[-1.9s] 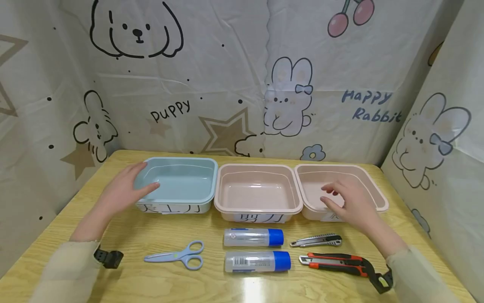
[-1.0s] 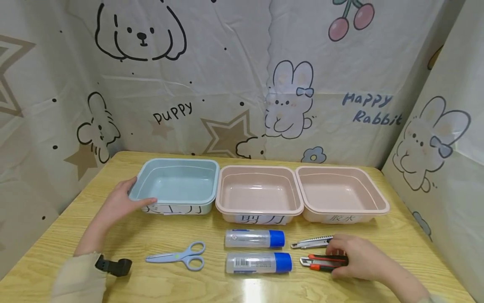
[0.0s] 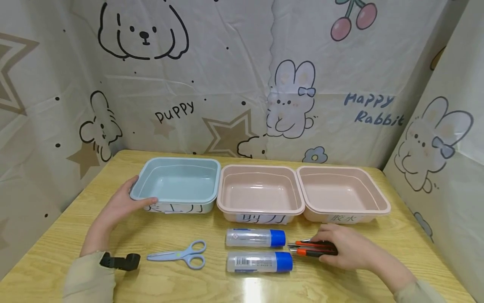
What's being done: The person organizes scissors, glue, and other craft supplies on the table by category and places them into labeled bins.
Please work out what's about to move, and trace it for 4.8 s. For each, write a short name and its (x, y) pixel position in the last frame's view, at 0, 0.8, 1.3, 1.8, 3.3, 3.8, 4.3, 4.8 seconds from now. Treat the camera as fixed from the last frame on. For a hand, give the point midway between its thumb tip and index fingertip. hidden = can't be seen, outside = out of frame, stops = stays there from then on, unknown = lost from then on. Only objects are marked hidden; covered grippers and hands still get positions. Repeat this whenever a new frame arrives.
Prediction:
red and black utility knife: (321, 249) (275, 217) (236, 197) (203, 186) (186, 198) stops
right hand: (312, 249) (270, 216) (234, 198) (203, 187) (197, 191) (261, 217) (305, 242) (323, 242)

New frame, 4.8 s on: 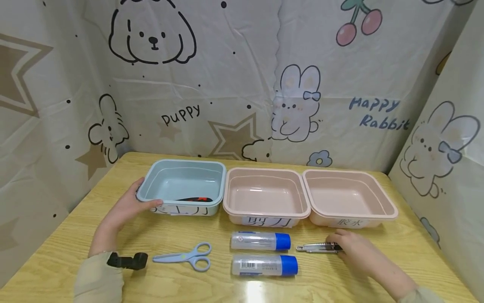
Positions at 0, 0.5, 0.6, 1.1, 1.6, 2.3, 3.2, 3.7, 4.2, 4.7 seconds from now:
silver utility knife: (321, 248) (311, 234) (304, 230) (258, 202) (217, 192) (195, 188) stops
right hand: (328, 245) (317, 230) (311, 227) (269, 202) (229, 191) (204, 188) (256, 186) (301, 190) (339, 194) (372, 202)

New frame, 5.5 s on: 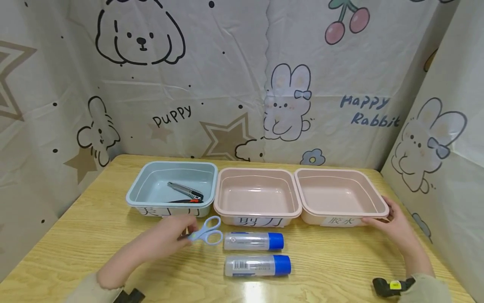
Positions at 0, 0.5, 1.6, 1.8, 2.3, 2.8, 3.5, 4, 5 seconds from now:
light blue scissors: (200, 234) (251, 199) (258, 208) stops
clear glue bottle with blue cap: (258, 265) (258, 265) (258, 265) (258, 265) (259, 272) (267, 265) (314, 237) (339, 201) (328, 207)
left hand: (197, 236) (247, 200) (258, 204) (254, 219) (252, 267) (256, 262) (299, 235) (323, 203) (323, 198)

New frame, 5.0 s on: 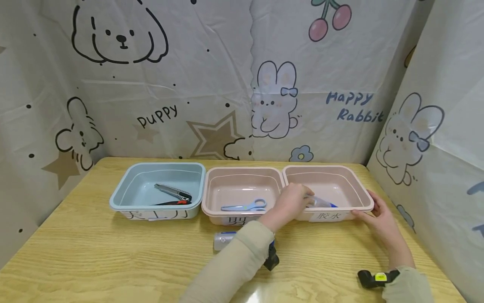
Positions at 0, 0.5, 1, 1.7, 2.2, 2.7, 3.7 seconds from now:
clear glue bottle with blue cap: (231, 241) (231, 241) (249, 240) (251, 241) (282, 238) (315, 223) (322, 192)
left hand: (311, 195) (302, 204) (264, 233) (239, 236) (266, 232) (296, 219) (310, 189)

